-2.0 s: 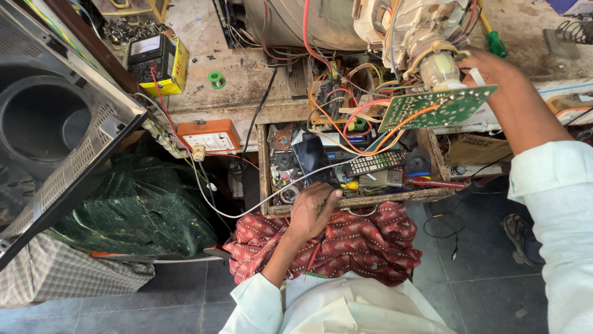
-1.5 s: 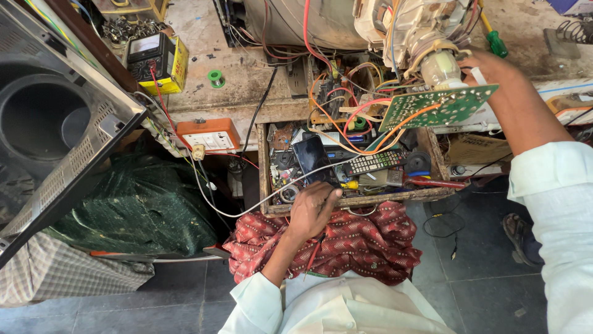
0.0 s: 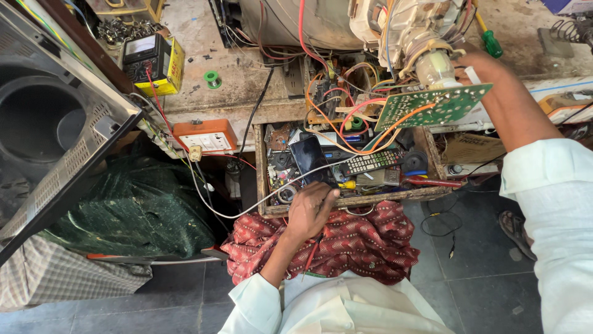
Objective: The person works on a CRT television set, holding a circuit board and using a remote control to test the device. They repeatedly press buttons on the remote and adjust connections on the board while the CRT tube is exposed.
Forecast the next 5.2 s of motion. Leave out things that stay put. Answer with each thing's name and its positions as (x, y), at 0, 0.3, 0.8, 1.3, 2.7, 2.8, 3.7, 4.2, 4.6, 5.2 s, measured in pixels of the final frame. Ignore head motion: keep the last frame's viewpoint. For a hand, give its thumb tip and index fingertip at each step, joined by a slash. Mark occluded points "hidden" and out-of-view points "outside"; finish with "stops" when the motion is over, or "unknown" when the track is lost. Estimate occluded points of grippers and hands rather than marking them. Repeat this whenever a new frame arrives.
grey remote with blue buttons: hidden hidden hidden hidden hidden hidden (367, 142) (327, 163) (374, 127) (436, 45)
left hand: (336, 191)/(328, 199) (334, 198)/(326, 206) (325, 202)/(317, 210) (312, 199)/(305, 206) (287, 179)/(279, 188) (284, 180)/(277, 188) (329, 160)/(326, 145) (315, 152)/(322, 149) (308, 150)/(319, 144) (303, 161)/(319, 165)
right hand: (443, 47)/(432, 38) (450, 56)/(440, 33) (442, 55)/(433, 35) (424, 55)/(413, 41) (394, 40)/(390, 30) (396, 35)/(388, 30) (374, 136)/(369, 135) (339, 166)/(332, 150) (368, 142)/(372, 118) (430, 46)/(425, 36)

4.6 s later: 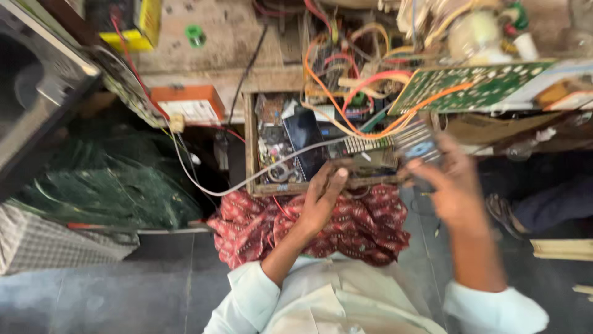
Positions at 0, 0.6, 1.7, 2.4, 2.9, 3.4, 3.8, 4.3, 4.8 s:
grey remote with blue buttons: (419, 148) (484, 49) hidden hidden hidden hidden (366, 195) (356, 210) (343, 214)
left hand: (344, 170)/(354, 161) (335, 179)/(349, 181) (342, 185)/(357, 190) (344, 186)/(357, 189) (391, 185)/(380, 164) (385, 187)/(357, 160) (379, 203)/(360, 182) (379, 208)/(357, 186) (356, 210)/(347, 201)
right hand: (412, 165)/(416, 137) (479, 51)/(472, 36) (478, 48)/(463, 29) (488, 58)/(480, 43) unknown

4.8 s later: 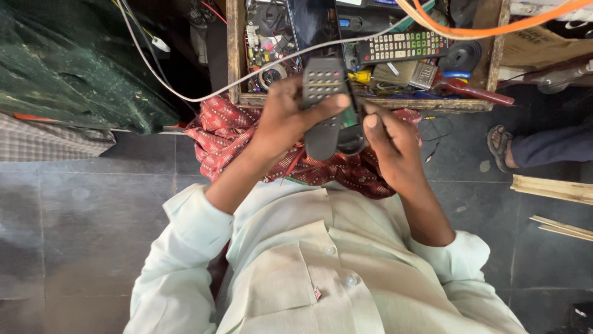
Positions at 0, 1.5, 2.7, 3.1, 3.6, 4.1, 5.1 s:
grey remote with blue buttons: (325, 106) (315, 105) (387, 98) (414, 90) (476, 58) (549, 6) outside
small white and blue solder spool: hidden hidden hidden hidden (563, 70) outside outside
long black remote with white and green buttons: (403, 46) (432, 26) stops
left hand: (342, 102)/(334, 90) (334, 94)/(328, 78) (411, 69)/(424, 75) (443, 62)/(455, 77) (512, 44)/(497, 40) outside outside
right hand: (373, 115)/(354, 100) (357, 56)/(369, 42) (428, 114)/(436, 105) (451, 109)/(463, 100) (562, 62)/(580, 48) outside outside

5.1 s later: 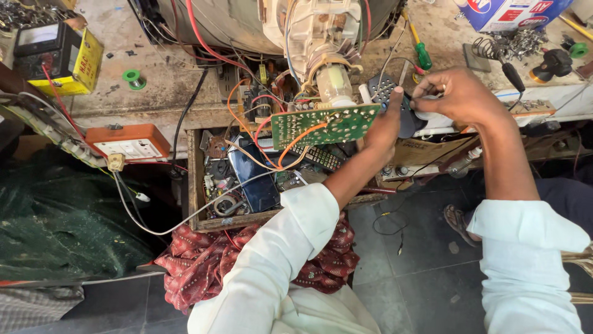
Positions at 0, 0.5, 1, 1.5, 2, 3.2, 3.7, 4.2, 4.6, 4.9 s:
grey remote with blue buttons: (393, 104) (381, 91) (385, 94) (389, 89) (400, 110) (338, 189) (342, 186) (350, 187) (351, 193) (346, 193)
small white and blue solder spool: (426, 106) (413, 90) (413, 86) (412, 86) (414, 86) hidden hidden hidden hidden hidden
left hand: (398, 90)/(400, 101) (379, 77)/(384, 80) (384, 81)/(383, 84) (392, 78)/(387, 83) (403, 89)/(396, 95) (349, 208)/(323, 161) (349, 207)/(324, 165) (349, 211)/(333, 169) (349, 214)/(338, 174) (347, 213)/(336, 178)
right hand: (416, 108)/(416, 99) (403, 91)/(400, 83) (403, 86)/(399, 79) (403, 84)/(400, 77) (423, 72)/(422, 64) (342, 195)/(343, 166) (359, 190)/(357, 163) (385, 190)/(376, 167) (384, 176)/(370, 161) (355, 185)/(360, 161)

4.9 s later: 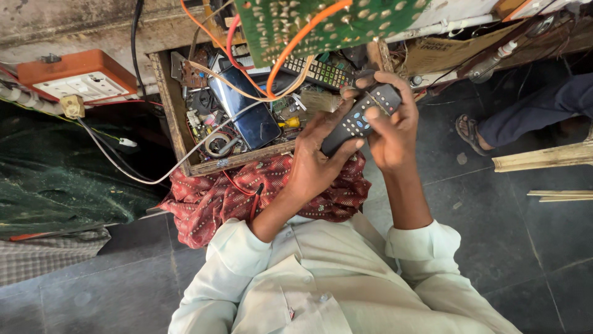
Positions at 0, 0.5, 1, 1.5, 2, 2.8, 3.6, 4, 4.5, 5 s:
grey remote with blue buttons: (360, 119) (361, 125) (356, 125) (358, 125) (355, 123) (352, 118) (351, 115) (345, 125) (343, 114) (350, 110)
left hand: (361, 143)/(347, 101) (353, 138)/(349, 108) (347, 134)/(346, 108) (349, 138)/(347, 113) (348, 142)/(344, 105) (346, 148)/(338, 101) (341, 144)/(334, 96) (339, 155)/(335, 100) (339, 143)/(318, 89) (332, 139)/(324, 121)
right hand: (372, 109)/(378, 75) (370, 109)/(369, 80) (363, 115)/(361, 78) (368, 117)/(360, 81) (387, 110)/(366, 73) (369, 125)/(374, 67) (393, 100)/(370, 67) (380, 111)/(345, 83) (358, 106)/(349, 78) (379, 99)/(354, 62)

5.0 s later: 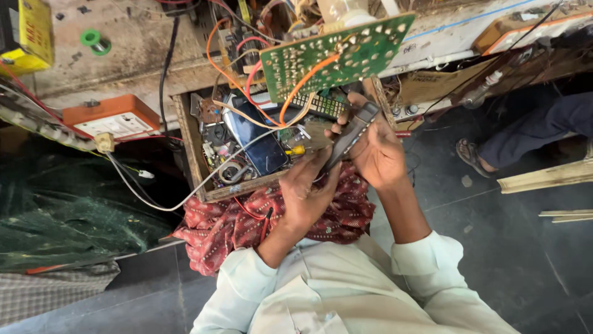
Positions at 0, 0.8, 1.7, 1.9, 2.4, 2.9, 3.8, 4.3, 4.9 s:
grey remote with blue buttons: (350, 137) (339, 127) (413, 82) (430, 40) hidden hidden hidden hidden hidden
left hand: (336, 164)/(328, 147) (318, 151)/(327, 145) (317, 146)/(312, 129) (307, 137)/(305, 126) (303, 142)/(303, 132) stops
right hand: (375, 126)/(351, 96) (360, 118)/(351, 94) (405, 44)/(395, 35) (402, 11)/(400, 0) outside outside outside outside outside

